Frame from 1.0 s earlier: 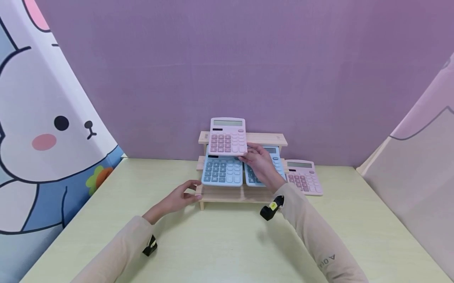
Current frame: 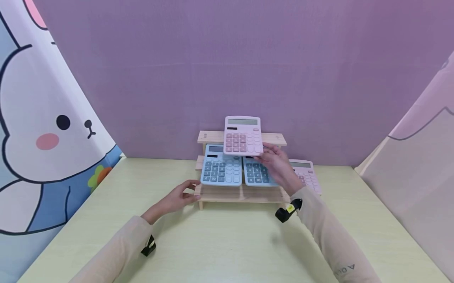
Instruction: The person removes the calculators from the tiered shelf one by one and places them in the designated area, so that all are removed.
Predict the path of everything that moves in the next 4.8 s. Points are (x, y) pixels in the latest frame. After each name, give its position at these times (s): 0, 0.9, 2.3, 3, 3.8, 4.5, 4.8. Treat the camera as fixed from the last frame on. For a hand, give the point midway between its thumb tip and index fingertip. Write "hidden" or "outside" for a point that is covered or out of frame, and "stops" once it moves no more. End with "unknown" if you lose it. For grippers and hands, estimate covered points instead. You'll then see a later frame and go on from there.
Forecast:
pink calculator: (243, 136) (262, 140) (292, 143) (307, 146) (314, 162) (325, 174) (329, 175)
right hand: (259, 149) (277, 153) (309, 159) (326, 162) (332, 177) (344, 188) (348, 189)

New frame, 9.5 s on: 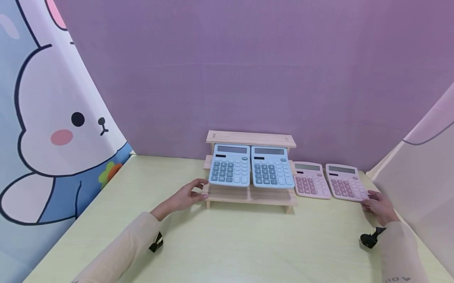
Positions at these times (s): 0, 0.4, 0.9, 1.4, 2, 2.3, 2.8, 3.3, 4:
right hand: (366, 197) (367, 197) (366, 195) (351, 191) (330, 191) (321, 191) (306, 189) (297, 186) (291, 182)

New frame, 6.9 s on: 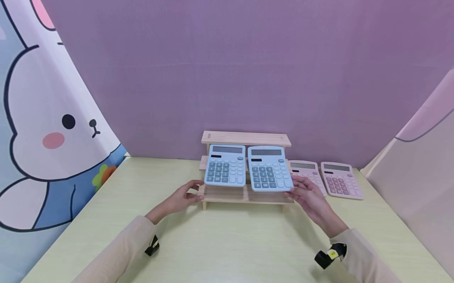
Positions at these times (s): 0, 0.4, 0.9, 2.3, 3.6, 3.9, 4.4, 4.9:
blue calculator: (270, 169) (274, 169) (285, 172) (322, 180) (318, 206) stops
right hand: (289, 183) (293, 184) (304, 186) (345, 200) (343, 223) (342, 224) stops

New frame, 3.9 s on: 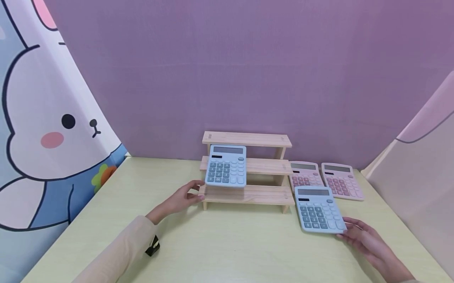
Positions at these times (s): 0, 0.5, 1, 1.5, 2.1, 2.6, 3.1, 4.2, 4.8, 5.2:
right hand: (342, 225) (341, 226) (339, 225) (341, 227) (341, 228) (343, 229) (343, 221) (307, 206) (289, 198) (277, 195)

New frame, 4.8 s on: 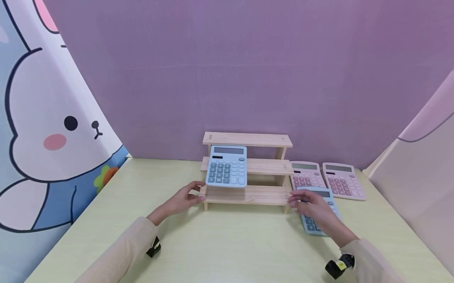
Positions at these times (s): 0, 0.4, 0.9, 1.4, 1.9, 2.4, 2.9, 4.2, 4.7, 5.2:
right hand: (290, 199) (278, 195) (263, 194) (248, 189) (243, 182) (242, 181) (242, 181) (245, 184) (245, 184) (250, 185)

